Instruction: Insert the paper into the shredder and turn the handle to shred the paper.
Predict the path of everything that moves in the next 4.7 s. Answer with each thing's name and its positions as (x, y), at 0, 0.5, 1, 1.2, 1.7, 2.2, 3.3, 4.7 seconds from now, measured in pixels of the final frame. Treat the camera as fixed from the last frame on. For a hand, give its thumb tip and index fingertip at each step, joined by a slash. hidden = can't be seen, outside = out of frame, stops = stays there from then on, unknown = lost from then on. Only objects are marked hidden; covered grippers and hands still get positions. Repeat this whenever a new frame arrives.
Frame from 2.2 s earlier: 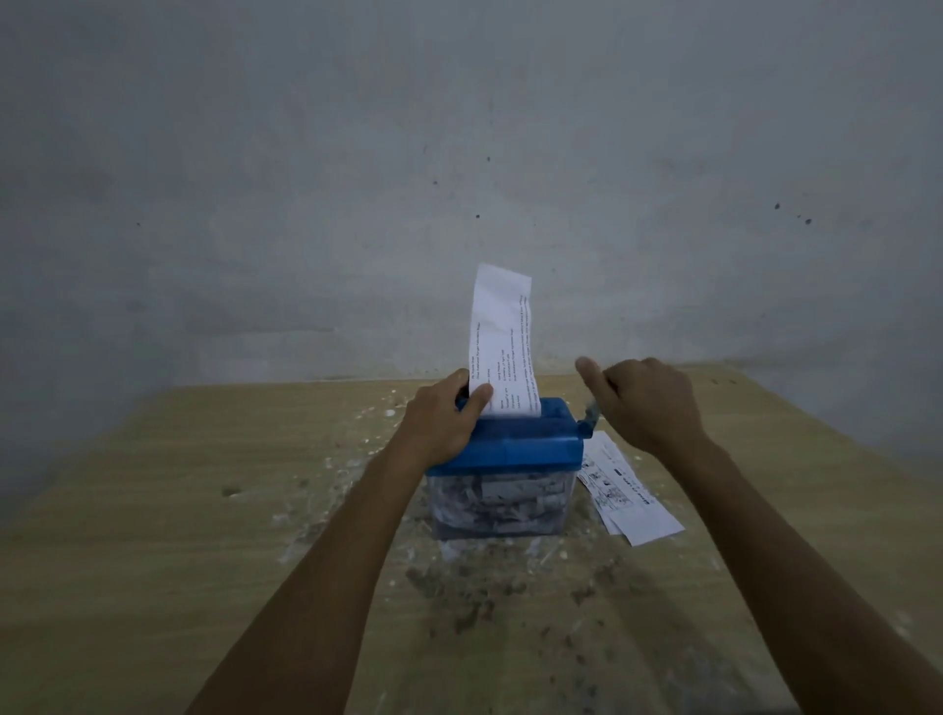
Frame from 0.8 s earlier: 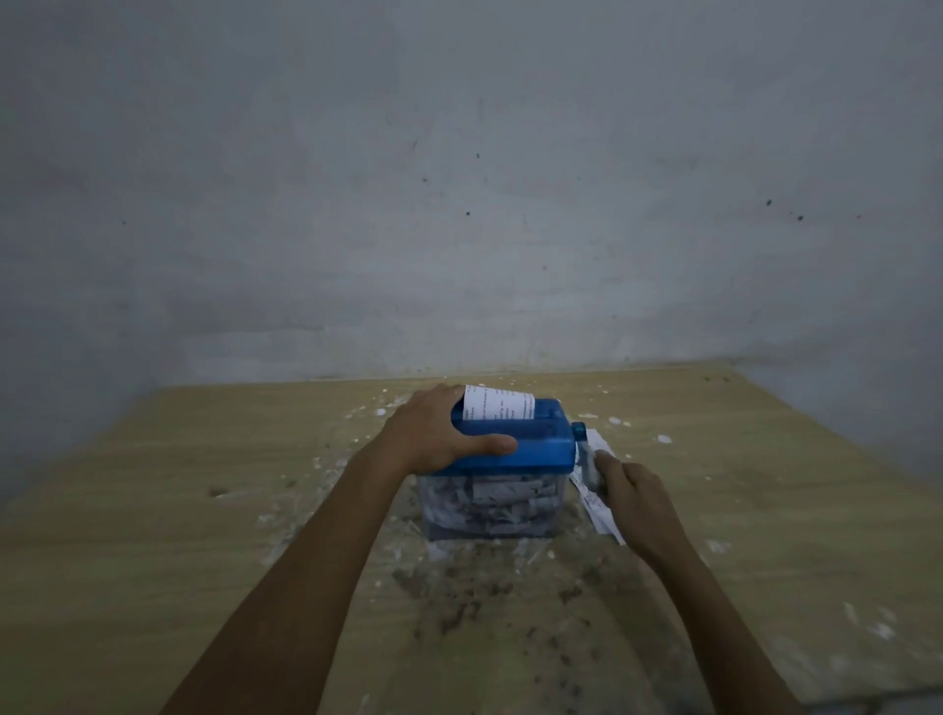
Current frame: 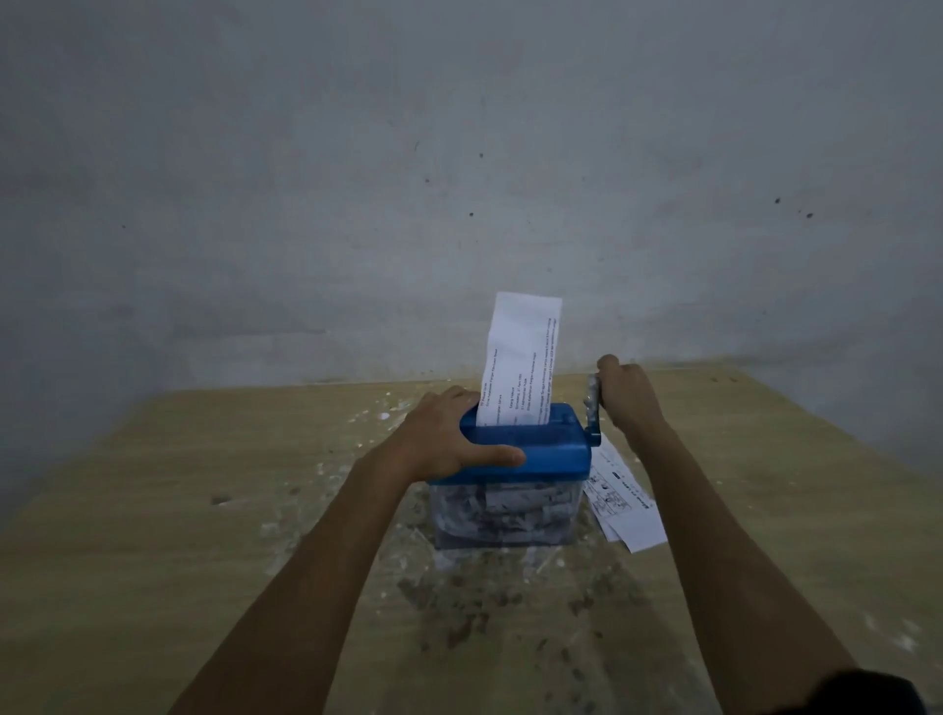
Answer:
paper strip with printed text: (520, 361) (513, 401) (521, 397) (526, 369) (518, 375) (529, 374) (541, 398) (535, 416)
right hand: (604, 361)/(586, 394) (590, 442)/(591, 445) (625, 452)/(614, 481) (628, 395)/(613, 434) (595, 377)/(589, 410) (600, 493)/(603, 491) (600, 376)/(595, 404) (602, 372)/(596, 406)

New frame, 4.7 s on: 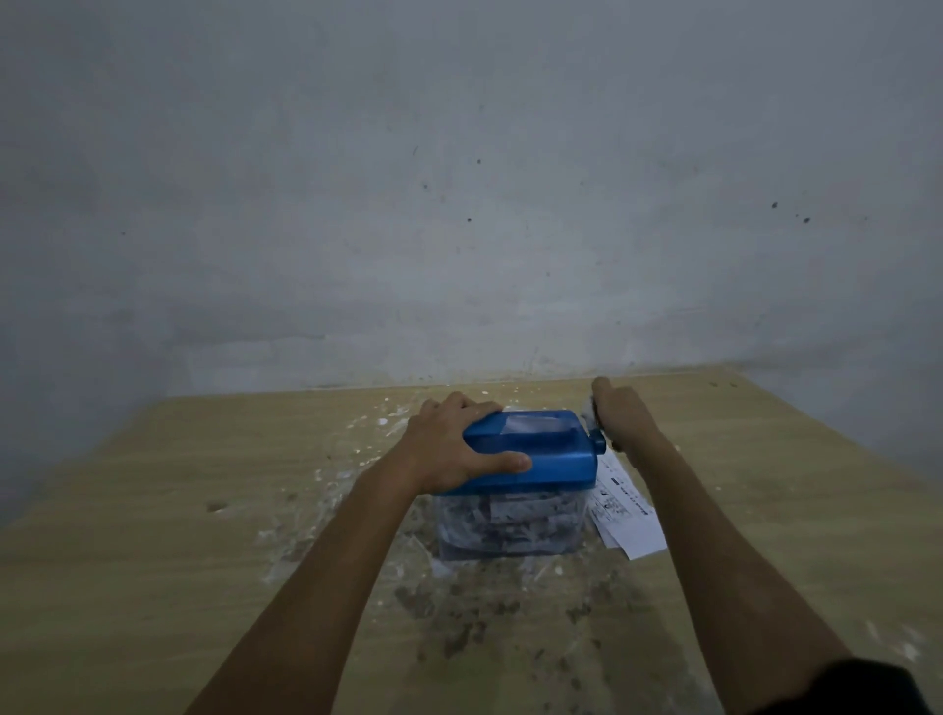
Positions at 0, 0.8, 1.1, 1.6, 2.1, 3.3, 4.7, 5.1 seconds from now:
paper strip with comic drawings: (625, 507) (625, 507) (625, 507) (625, 507) (625, 507) (625, 507) (628, 515) (644, 516)
left hand: (529, 458)/(501, 406) (528, 455)/(503, 405) (530, 457)/(501, 406) (528, 459)/(502, 403) (536, 457)/(507, 407) (538, 457)/(508, 406) (519, 478)/(489, 403) (501, 459)/(469, 408)
right hand: (601, 379)/(595, 413) (635, 440)/(637, 489) (639, 391)/(619, 428) (597, 381)/(588, 414) (608, 520)/(619, 510) (618, 503)/(620, 509) (620, 532)/(668, 520) (658, 526)/(682, 513)

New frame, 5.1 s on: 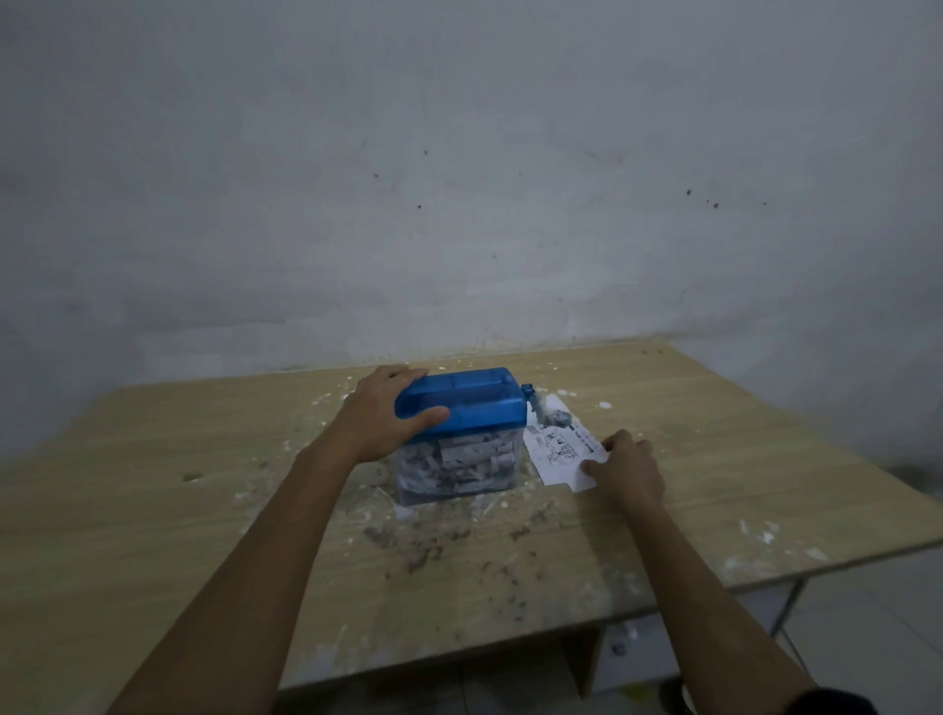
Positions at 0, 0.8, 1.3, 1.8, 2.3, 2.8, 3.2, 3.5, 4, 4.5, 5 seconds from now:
paper strip with comic drawings: (567, 447) (531, 349) (467, 288) (451, 278) (452, 309) (455, 345) (456, 353) (455, 362) (466, 371) (463, 375) (470, 359)
left hand: (449, 406)/(424, 371) (502, 352)/(485, 289) (451, 295)/(460, 301) (432, 322)/(417, 349) (438, 357)/(429, 379) (436, 363)/(426, 382) (442, 361)/(430, 376) (455, 369)/(438, 356) (476, 411)/(446, 374) stops
right hand: (587, 463)/(607, 452) (563, 293)/(542, 300) (487, 286)/(486, 294) (473, 266)/(470, 285) (473, 305)/(469, 322) (542, 405)/(557, 428) (542, 346)/(550, 376) (534, 326)/(534, 363) (528, 407)/(528, 411) (562, 415)/(556, 443) (565, 335)/(552, 364)

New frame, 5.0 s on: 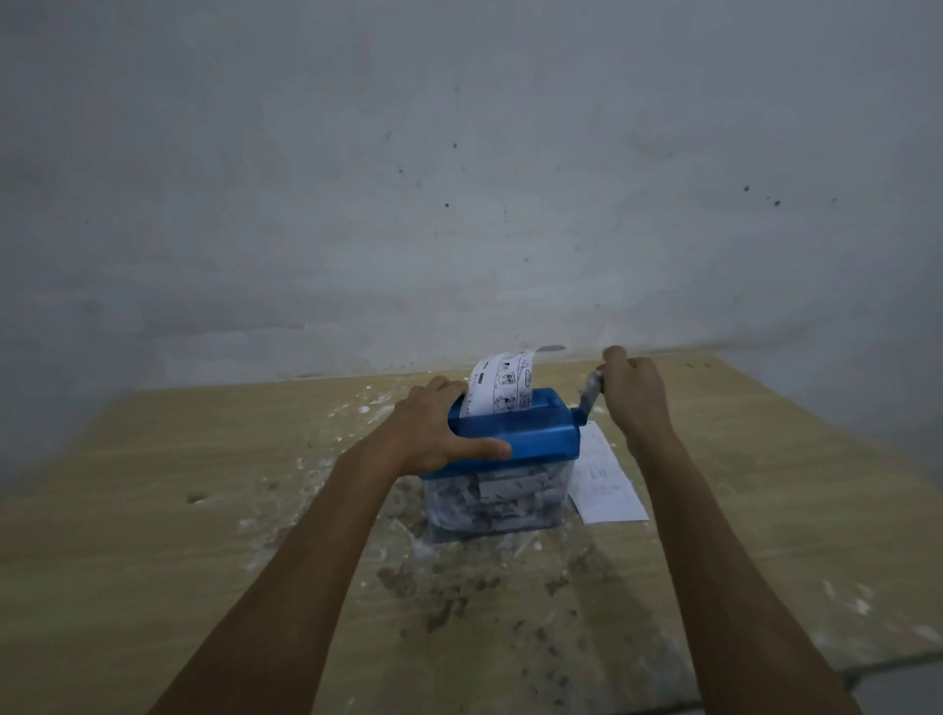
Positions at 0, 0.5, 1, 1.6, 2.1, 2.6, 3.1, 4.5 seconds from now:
right hand: (612, 353)/(595, 387) (579, 367)/(576, 396) (588, 462)/(590, 468) (617, 378)/(615, 410) (571, 387)/(570, 406) (603, 476)/(605, 491) (611, 357)/(593, 390) (621, 390)/(614, 425)

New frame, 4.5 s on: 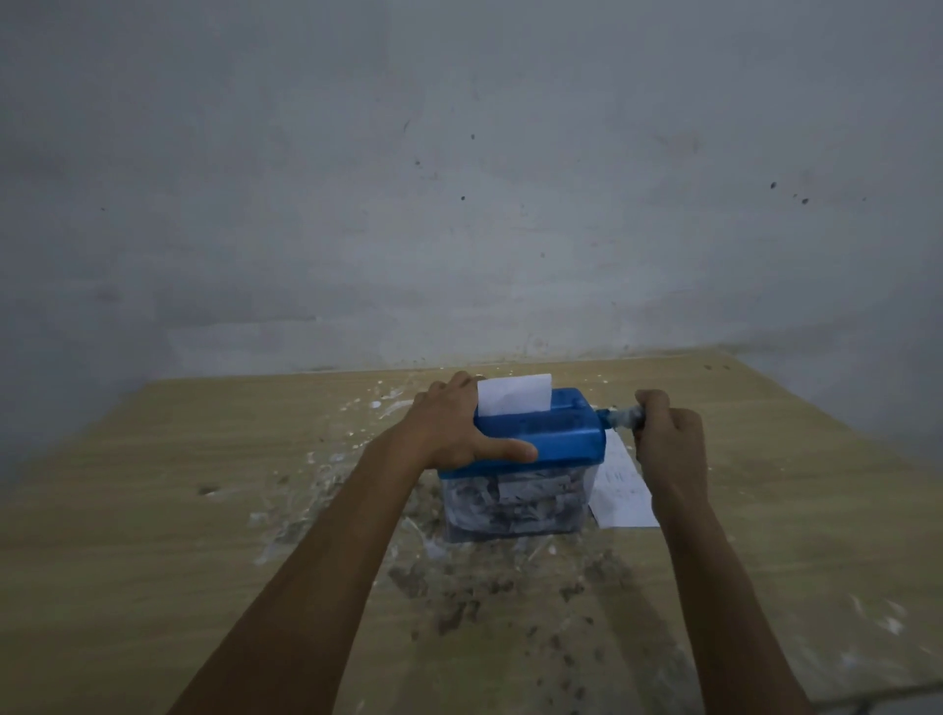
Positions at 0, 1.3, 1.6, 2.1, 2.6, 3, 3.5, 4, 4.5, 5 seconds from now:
blue hand-crank paper shredder: (520, 464) (523, 461) (528, 460) (528, 461) (529, 459) (530, 462) (527, 461) (500, 461) (487, 462) (489, 464)
paper strip with faint handwriting: (620, 486) (620, 486) (620, 486) (620, 486) (620, 486) (620, 486) (620, 486) (624, 476) (617, 481) (673, 501)
left hand: (536, 451)/(488, 393) (542, 442)/(512, 383) (539, 440)/(513, 381) (549, 439)/(513, 380) (550, 438)/(517, 381) (542, 443)/(520, 383) (546, 443)/(517, 383) (511, 455)/(489, 384) (498, 457)/(473, 381) (495, 432)/(477, 396)
right hand: (645, 393)/(636, 429) (647, 400)/(640, 431) (635, 350)/(619, 377) (588, 423)/(588, 437) (648, 429)/(656, 459) (651, 365)/(635, 401) (607, 413)/(606, 420) (595, 477)/(646, 469) (597, 479)/(639, 468) (657, 488)/(683, 456)

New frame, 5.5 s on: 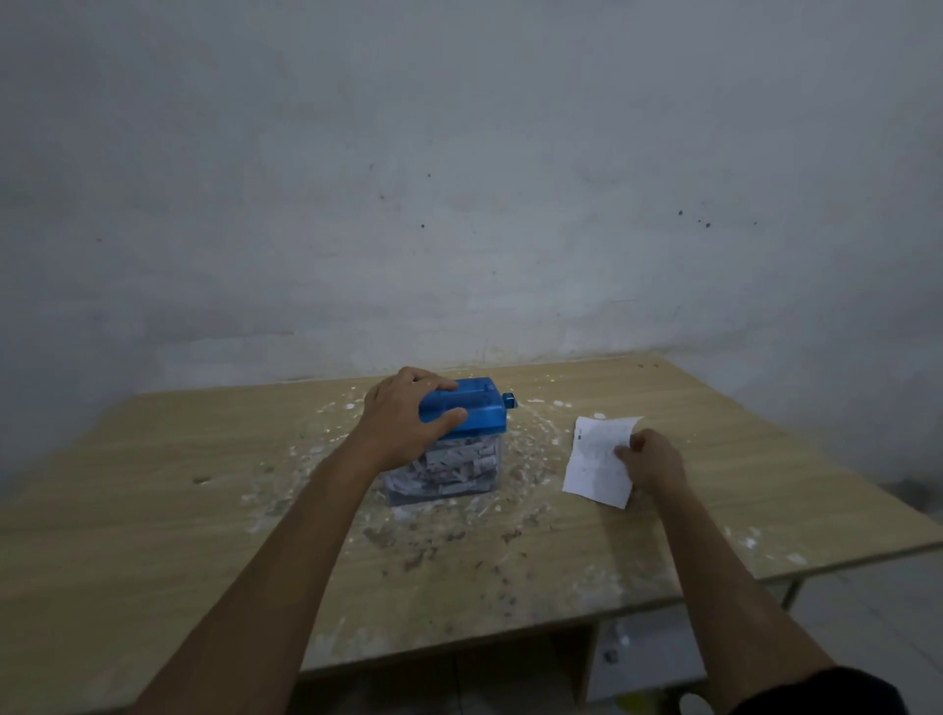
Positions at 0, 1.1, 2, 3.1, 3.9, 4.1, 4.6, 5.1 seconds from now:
paper strip with faint handwriting: (603, 460) (441, 298) (418, 326) (440, 373) (435, 366) (443, 366) (446, 380) (443, 370)
white paper slip: (576, 460) (557, 431) stops
left hand: (462, 406)/(454, 385) (433, 327)/(436, 332) (417, 371)/(416, 377) (426, 377)/(410, 391) (459, 406)/(432, 381) (458, 407)/(434, 388) (464, 405)/(435, 392) (466, 406)/(434, 392)
right hand: (621, 450)/(632, 450) (470, 298)/(469, 309) (480, 350)/(479, 366) (518, 410)/(529, 452) (519, 341)/(534, 383) (521, 334)/(523, 368) (510, 401)/(511, 416) (537, 410)/(539, 435)

